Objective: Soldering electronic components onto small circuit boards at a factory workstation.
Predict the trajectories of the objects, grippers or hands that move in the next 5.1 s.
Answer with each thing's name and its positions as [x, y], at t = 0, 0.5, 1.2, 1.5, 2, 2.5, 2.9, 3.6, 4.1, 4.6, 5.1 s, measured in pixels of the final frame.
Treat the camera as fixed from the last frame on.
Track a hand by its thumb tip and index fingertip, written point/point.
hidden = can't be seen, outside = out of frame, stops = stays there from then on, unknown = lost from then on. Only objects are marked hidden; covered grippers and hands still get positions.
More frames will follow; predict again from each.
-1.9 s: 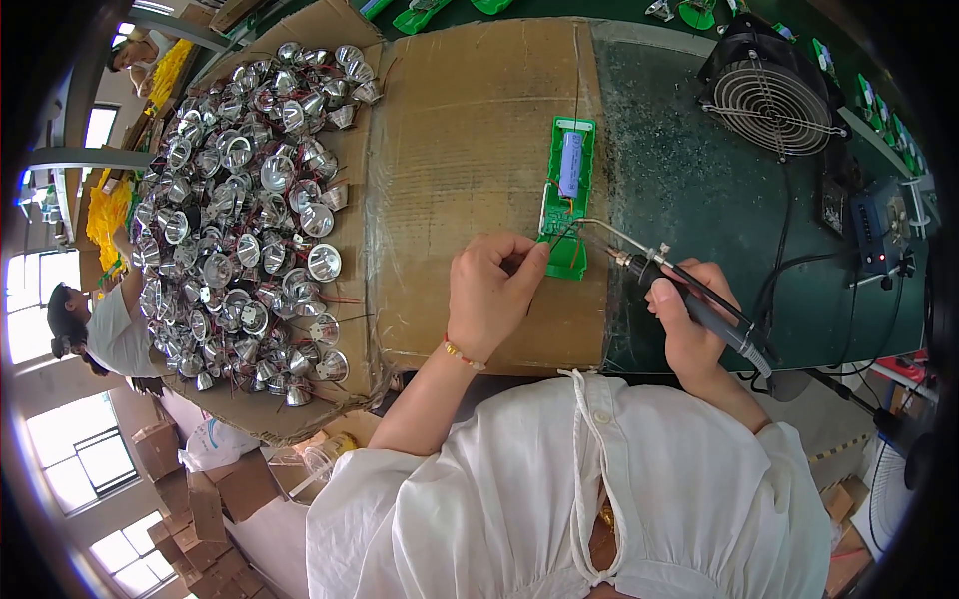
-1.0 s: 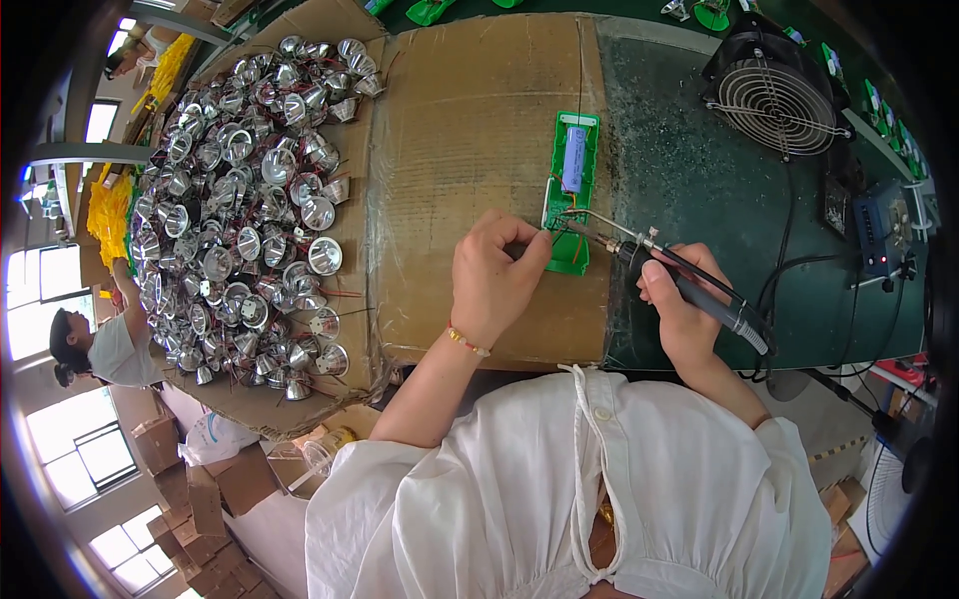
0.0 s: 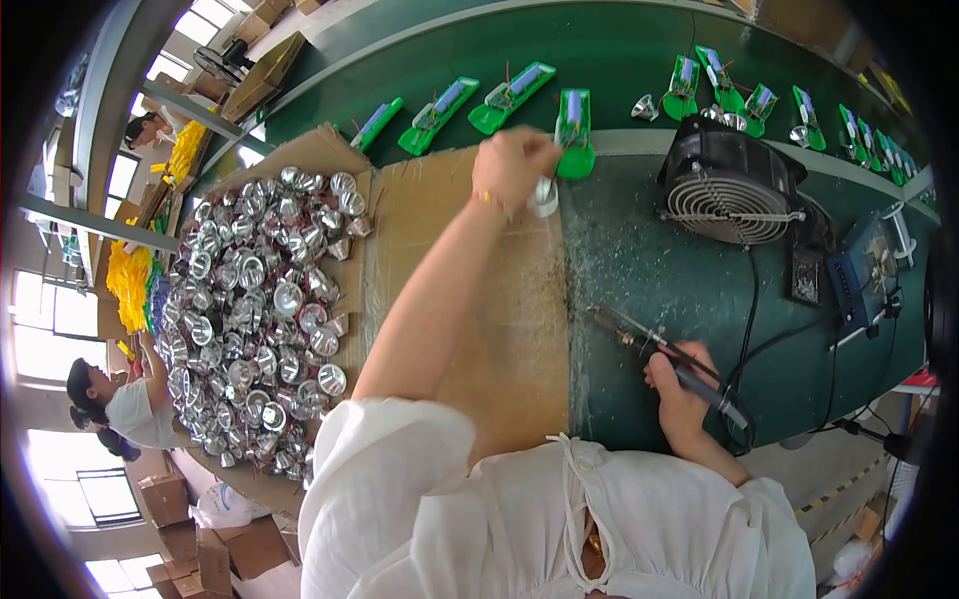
soldering iron: [683, 376] [685, 377] [683, 372] [665, 393] [660, 389] [651, 400] [636, 398] [643, 395] [649, 395] [627, 391] [633, 387]
green housing with battery and circuit board: [574, 132] [650, 86] stops
green housing with battery and circuit board: [511, 97] [509, 187] [520, 310] stops
silver reflector cup with wires: [542, 196] [561, 133] stops
silver reflector cup with wires: hidden hidden [397, 256] hidden hidden hidden [464, 376] [466, 374] [470, 387] [467, 368] [467, 364]
left hand: [551, 151]/[536, 154] [509, 244]/[483, 219] [395, 232]/[395, 235] [477, 348]/[475, 354] [483, 344]/[479, 343] [496, 351]/[491, 352] [504, 350]/[499, 352] [504, 348]/[497, 351] [507, 362]/[501, 353] [503, 343]/[495, 344] [501, 341]/[496, 344]
right hand: [653, 358]/[662, 354] [656, 364]/[666, 357] [660, 356]/[668, 348] [628, 378]/[638, 368] [613, 371]/[626, 366] [604, 385]/[619, 378] [594, 383]/[608, 376] [605, 380]/[616, 370] [609, 378]/[620, 369] [587, 378]/[600, 371] [591, 369]/[601, 364]

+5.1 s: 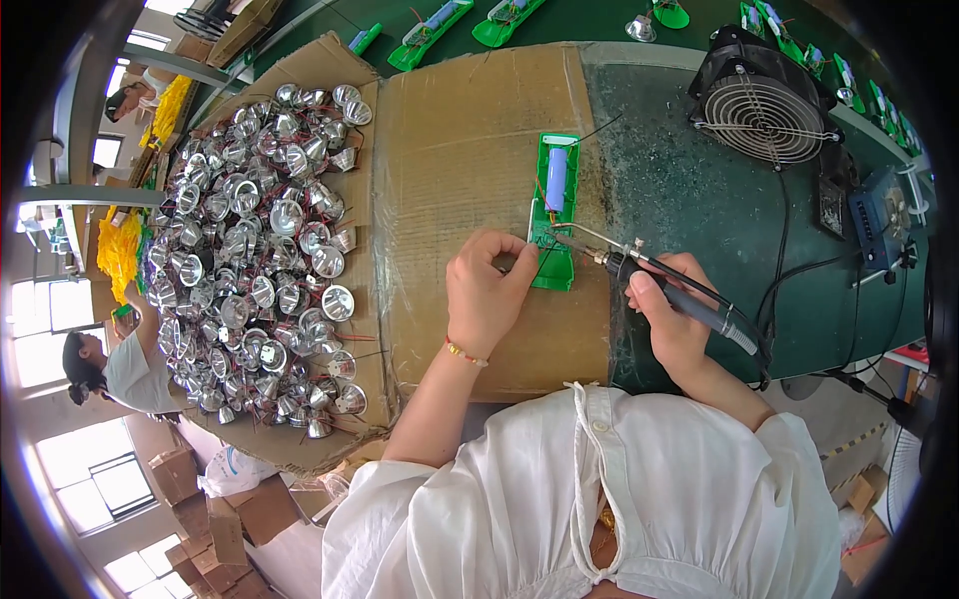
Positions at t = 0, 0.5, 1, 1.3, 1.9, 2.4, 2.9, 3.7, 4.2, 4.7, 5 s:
soldering iron: [677, 297] [715, 296] [717, 288] [723, 284] [725, 277] [703, 302] [678, 298] [692, 295] [682, 302] [679, 302] [695, 300]
green housing with battery and circuit board: [508, 18] [508, 18] outside [535, 32] [549, 213] stops
silver reflector cup with wires: [503, 262] [565, 120] [606, 24] stops
left hand: [529, 249]/[522, 254] [526, 259]/[516, 255] [549, 16]/outside [534, 78]/[523, 47] [321, 172]/[313, 162] [511, 244]/[505, 241] [534, 253]/[527, 257] [531, 248]/[523, 258] [541, 262]/[534, 259] stops
right hand: [633, 276]/[641, 272] [681, 273]/[689, 268] [683, 268]/[691, 265] [691, 265]/[698, 261] [698, 253]/[703, 249] [665, 286]/[675, 275] [636, 284]/[647, 274] [648, 274]/[655, 267] [642, 284]/[653, 277] [638, 284]/[648, 281] [654, 281]/[664, 273]

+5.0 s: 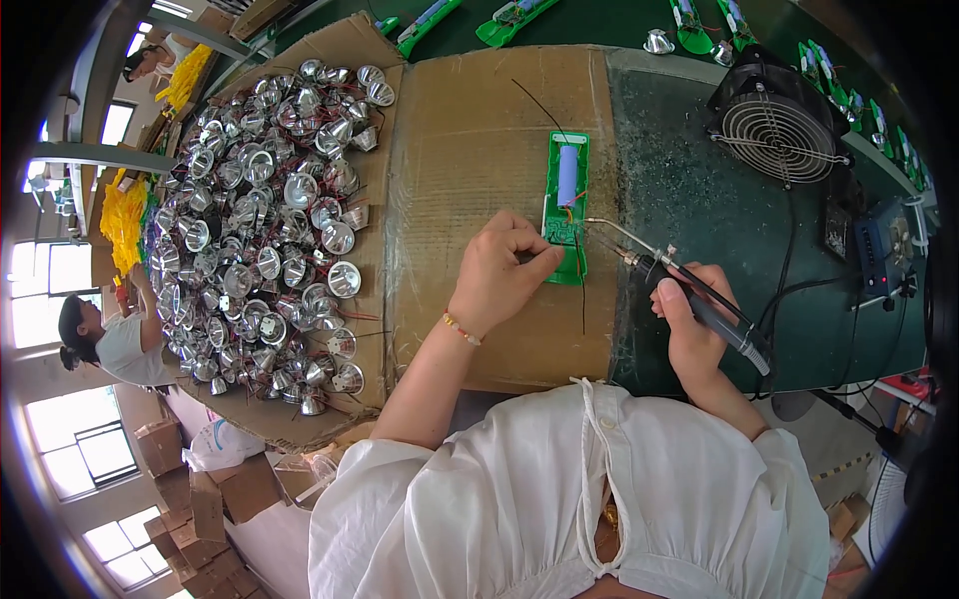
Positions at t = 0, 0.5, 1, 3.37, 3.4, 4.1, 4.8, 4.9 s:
soldering iron: [700, 305] [730, 306] [726, 290] [681, 288] stops
green housing with battery and circuit board: [515, 18] [515, 18] outside [564, 189] stops
silver reflector cup with wires: [523, 258] [649, 27] stops
left hand: [556, 253]/[548, 254] [532, 245]/[527, 251] [563, 13]/[535, 1] [541, 234]/[534, 237] [542, 234]/[534, 237] [539, 232]/[532, 234] stops
right hand: [661, 283]/[672, 276] [695, 278]/[703, 271] [693, 267]/[699, 264] [640, 268]/[653, 261] [639, 269]/[653, 262] [649, 266]/[658, 260] [645, 262]/[655, 254] [643, 261]/[653, 254]

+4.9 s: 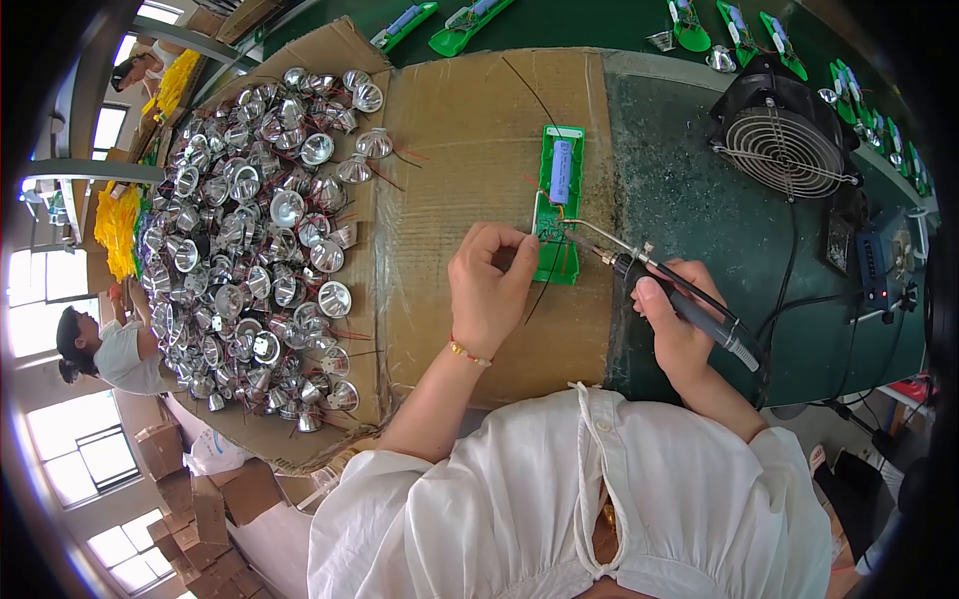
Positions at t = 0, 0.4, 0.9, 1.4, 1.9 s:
soldering iron: [682, 304] [673, 301] [679, 304] [684, 306] [708, 307]
silver reflector cup with wires: [505, 258] [506, 259] [506, 258] [514, 281] [525, 286]
left hand: [530, 244]/[524, 248] [530, 244]/[524, 250] [530, 243]/[524, 249] [541, 260]/[540, 242] [548, 268]/[546, 245]

